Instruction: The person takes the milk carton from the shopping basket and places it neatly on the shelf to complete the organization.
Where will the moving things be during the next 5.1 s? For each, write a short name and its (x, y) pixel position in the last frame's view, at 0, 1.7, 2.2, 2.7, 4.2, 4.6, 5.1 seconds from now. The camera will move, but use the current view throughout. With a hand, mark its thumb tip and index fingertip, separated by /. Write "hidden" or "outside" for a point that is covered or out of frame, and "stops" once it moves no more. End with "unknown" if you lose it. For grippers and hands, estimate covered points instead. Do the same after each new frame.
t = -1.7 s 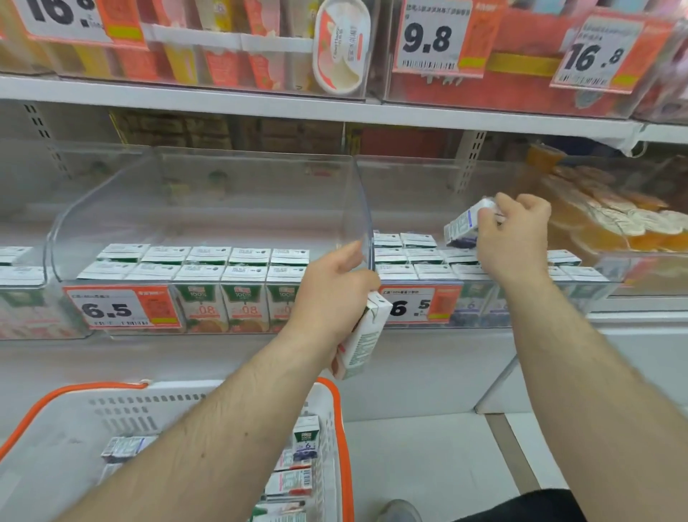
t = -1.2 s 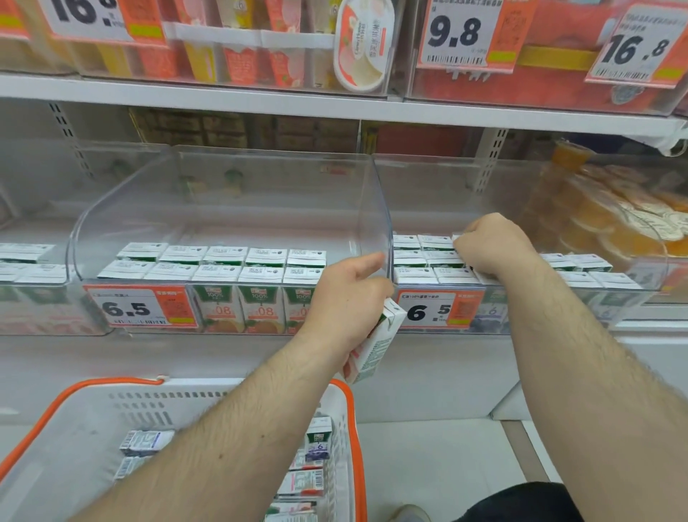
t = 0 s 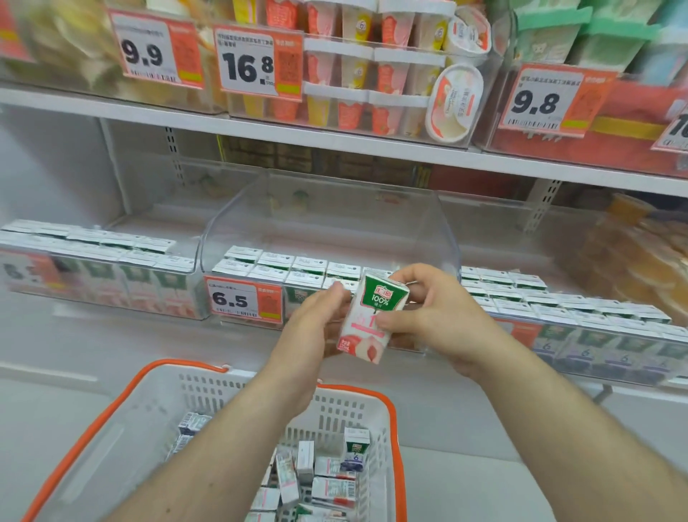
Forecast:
pink peach drink carton: (371, 316) hidden hidden (187, 248) stops

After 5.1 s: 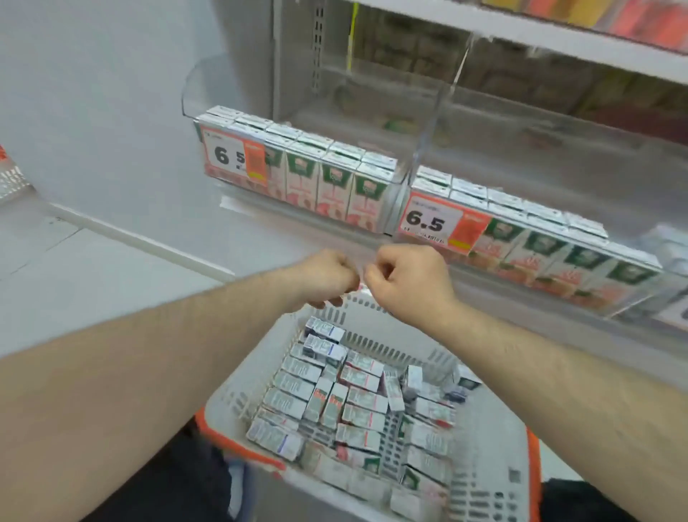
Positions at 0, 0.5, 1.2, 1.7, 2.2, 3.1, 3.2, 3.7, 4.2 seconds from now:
purple grape drink carton: (275, 438) (275, 438) (306, 391) (359, 340) (417, 341) hidden hidden hidden (506, 290)
orange fruit drink carton: (326, 466) (326, 466) (332, 445) (408, 377) (519, 311) (663, 196) (636, 206) hidden hidden
left hand: (354, 282)/(358, 285) (321, 435)/(304, 401) (312, 367)/(323, 392) (369, 314)/(374, 330) (510, 323)/(485, 324) (505, 269)/(537, 209) (505, 270)/(538, 210) (504, 275)/(535, 213) (512, 260)/(537, 205)
right hand: (370, 263)/(390, 279) (355, 458)/(363, 448) (345, 419)/(339, 433) (418, 339)/(411, 357) (520, 257)/(508, 281) (681, 184)/outside (649, 196)/(662, 190) (608, 215)/(605, 242) (608, 185)/(609, 214)

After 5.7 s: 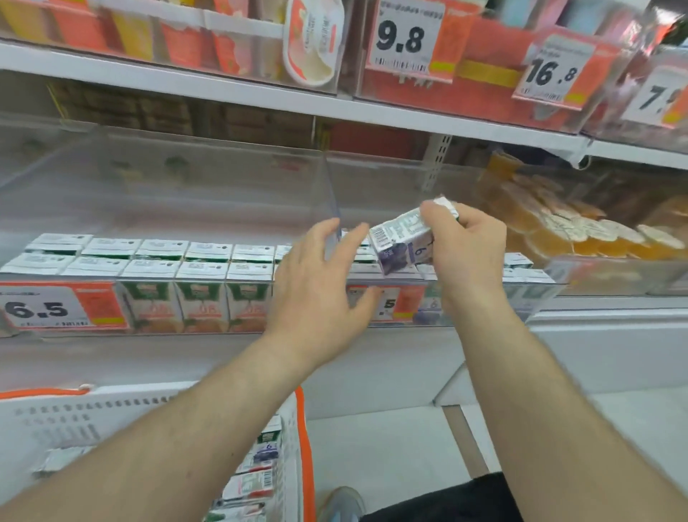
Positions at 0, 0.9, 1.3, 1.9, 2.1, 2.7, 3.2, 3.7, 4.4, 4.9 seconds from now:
purple grape drink carton: (412, 237) (442, 228) hidden hidden hidden hidden hidden hidden hidden hidden
pink peach drink carton: hidden hidden hidden hidden hidden outside outside (219, 519) (163, 469) (43, 420)
pink peach drink carton: hidden hidden hidden hidden hidden outside outside outside (41, 483) outside
left hand: (375, 285)/(359, 228) (364, 301)/(362, 285) (365, 299)/(363, 285) (364, 302)/(365, 288) (358, 290)/(361, 263) (131, 475)/(142, 464) outside outside (21, 441)/(74, 447) outside
right hand: (424, 209)/(426, 238) (429, 223)/(442, 217) (392, 190)/(410, 212) (332, 200)/(353, 221) (350, 178)/(362, 221) (162, 433)/(193, 455) outside/(229, 512) outside (159, 445)/(140, 444) (42, 384)/(26, 391)

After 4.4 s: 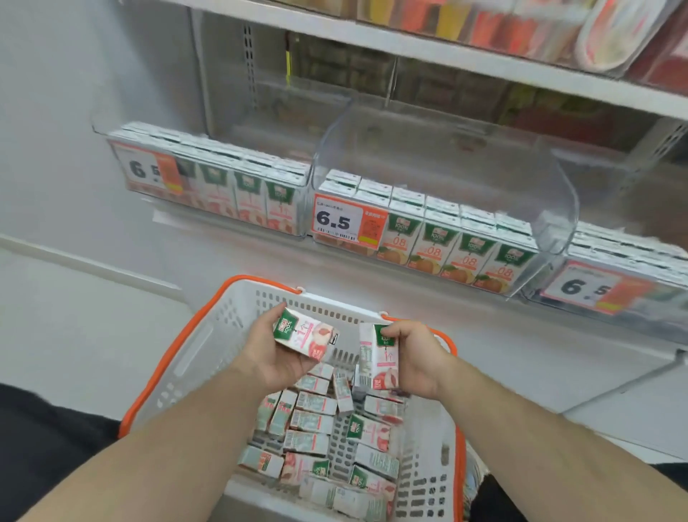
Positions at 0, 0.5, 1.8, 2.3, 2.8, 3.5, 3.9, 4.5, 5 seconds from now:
pink peach drink carton: (380, 356) (346, 290) (182, 89) (173, 124) (163, 125) (157, 121) stops
pink peach drink carton: (305, 335) (268, 260) (152, 193) (170, 207) (172, 207) (168, 167) (198, 83) (185, 129) (187, 129)
left hand: (292, 305)/(315, 321) (279, 228)/(272, 241) (141, 123)/(151, 156) (147, 141)/(169, 177) (150, 139)/(175, 165) (125, 109)/(157, 117) (133, 145)/(140, 146) (165, 143)/(142, 154) (189, 156)/(164, 174)
right hand: (383, 338)/(357, 335) (343, 267)/(332, 269) (182, 43)/(200, 77) (158, 107)/(173, 123) (167, 128)/(168, 137) (146, 170)/(158, 130) (189, 95)/(195, 69) (190, 131)/(188, 143) (184, 124)/(216, 142)

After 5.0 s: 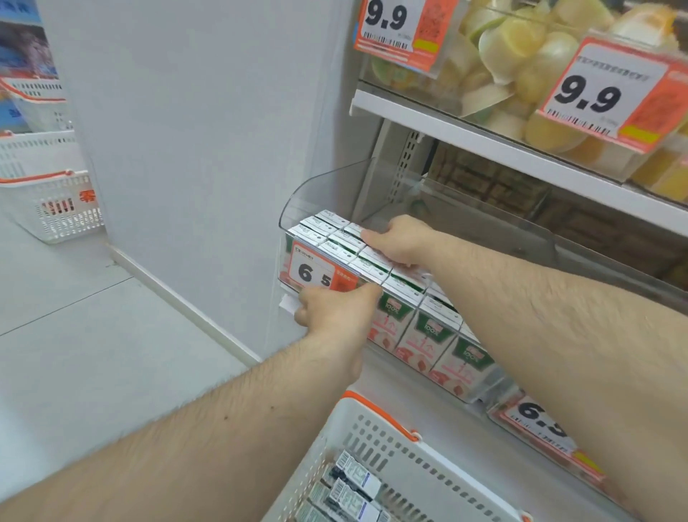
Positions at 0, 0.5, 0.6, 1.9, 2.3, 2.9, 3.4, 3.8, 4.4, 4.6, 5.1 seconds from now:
purple grape drink carton: (353, 503) (353, 503) (353, 503) outside outside outside outside outside outside outside hidden
left hand: (377, 282)/(332, 285) (424, 453)/(429, 463) (403, 484)/(405, 499) outside (469, 477)/(470, 512) outside outside outside outside outside outside
right hand: (361, 231)/(382, 251) (437, 436)/(437, 448) (436, 476)/(433, 494) outside/(386, 515) outside outside outside outside outside outside outside

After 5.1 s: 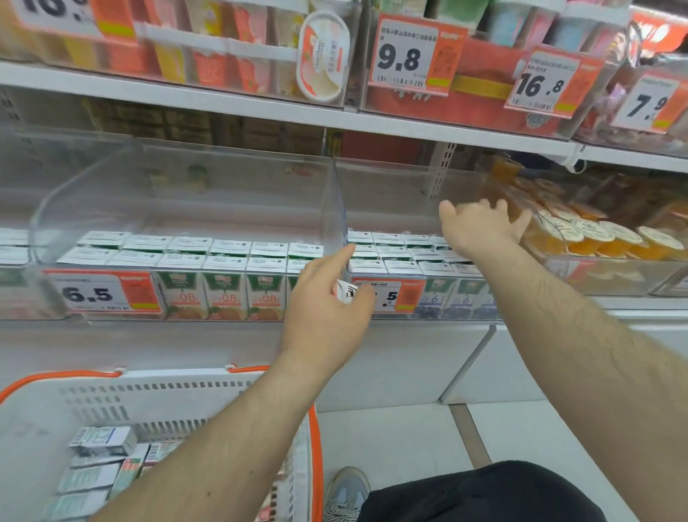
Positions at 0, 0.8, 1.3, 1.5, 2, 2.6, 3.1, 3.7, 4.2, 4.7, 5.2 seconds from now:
pink peach drink carton: (346, 291) (235, 314) (152, 303) (44, 289) outside outside outside outside hidden hidden hidden
purple grape drink carton: (103, 439) (103, 439) (103, 439) (103, 439) (103, 439) (103, 439) (103, 439) (103, 439) (103, 439) (104, 453) (105, 471)
left hand: (365, 279)/(362, 240) (196, 279)/(226, 295) (159, 342)/(163, 293) (63, 336)/(70, 282) outside outside outside (37, 414)/(32, 422) (98, 470)/(113, 441) (98, 467)/(124, 424) (113, 469)/(108, 451)
right hand: (449, 199)/(455, 218) (236, 328)/(243, 308) (169, 257)/(163, 262) (60, 294)/(69, 243) outside outside outside (126, 355)/(128, 374) (209, 516)/(218, 517) outside (170, 493)/(184, 520)

